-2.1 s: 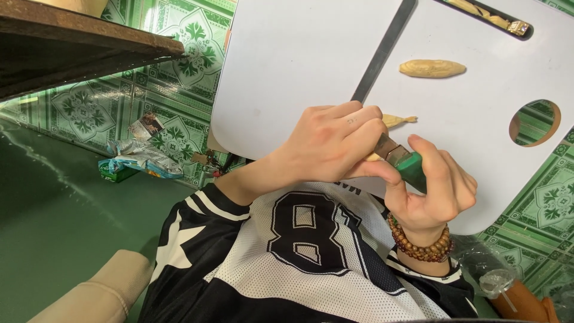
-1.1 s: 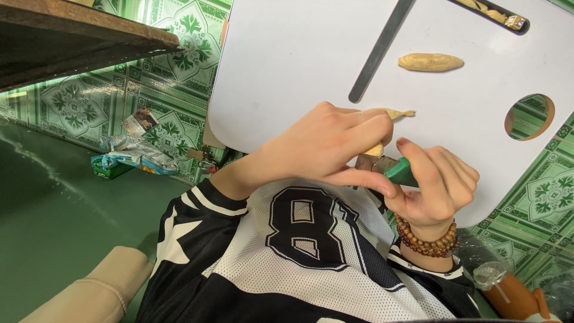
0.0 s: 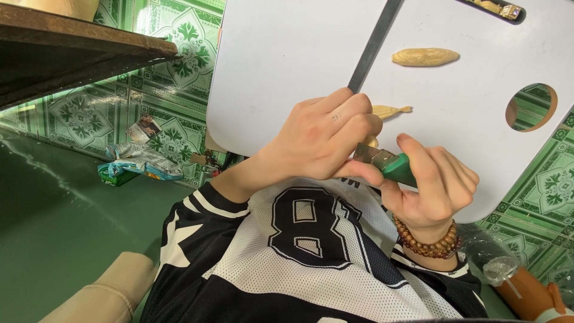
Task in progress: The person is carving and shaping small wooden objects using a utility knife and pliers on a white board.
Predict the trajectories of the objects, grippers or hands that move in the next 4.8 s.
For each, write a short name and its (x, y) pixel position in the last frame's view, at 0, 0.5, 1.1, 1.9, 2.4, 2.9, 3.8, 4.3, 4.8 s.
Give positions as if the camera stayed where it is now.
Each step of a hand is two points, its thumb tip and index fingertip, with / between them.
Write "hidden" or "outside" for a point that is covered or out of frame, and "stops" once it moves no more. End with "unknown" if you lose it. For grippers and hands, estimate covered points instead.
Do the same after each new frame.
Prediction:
green utility knife: (395, 167) (393, 166) (402, 162) (387, 165) (400, 170) (388, 165) (390, 166) (392, 163) (385, 148)
small rounded wooden piece: (370, 142) (367, 138) (361, 133) (362, 148) (364, 135) (369, 134) (372, 137) (370, 134) (360, 120)
left hand: (374, 181)/(368, 130) (373, 185)/(368, 126) (378, 171)/(361, 128) (372, 186)/(365, 150) (364, 141)/(371, 133) (372, 141)/(372, 130) (372, 147)/(376, 132) (373, 145)/(374, 134) (368, 132)/(360, 131)
right hand: (372, 175)/(403, 138) (372, 178)/(399, 138) (383, 168)/(408, 134) (367, 181)/(392, 138) (407, 173)/(388, 156) (394, 167)/(385, 162) (395, 168)/(385, 166) (396, 165)/(388, 165) (392, 144)/(374, 156)

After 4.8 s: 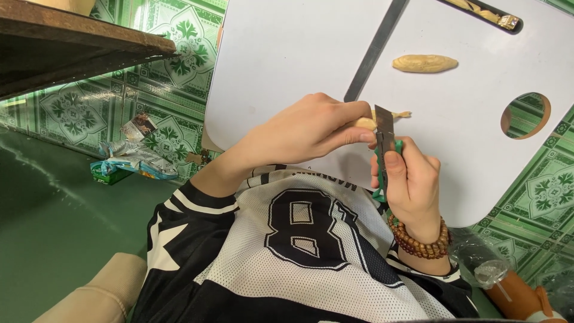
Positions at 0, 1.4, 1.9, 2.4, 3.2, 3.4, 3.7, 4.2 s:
green utility knife: (385, 153) (339, 94) (341, 117) (345, 119) (324, 99) (324, 98) (325, 99) (327, 104)
small rounded wooden piece: (362, 124) (304, 68) (312, 78) (319, 80) (310, 65) stops
left hand: (370, 136)/(361, 135) (305, 74)/(300, 57) (321, 88)/(319, 65) (327, 89)/(324, 66) (315, 70)/(310, 56) (305, 70)/(310, 54) (297, 75)/(314, 56) (297, 73)/(312, 56)
right hand: (392, 149)/(374, 159) (323, 110)/(353, 67) (331, 137)/(359, 103) (333, 140)/(362, 106) (311, 119)/(339, 80) (314, 117)/(339, 80) (316, 117)/(338, 82) (320, 120)/(338, 86)

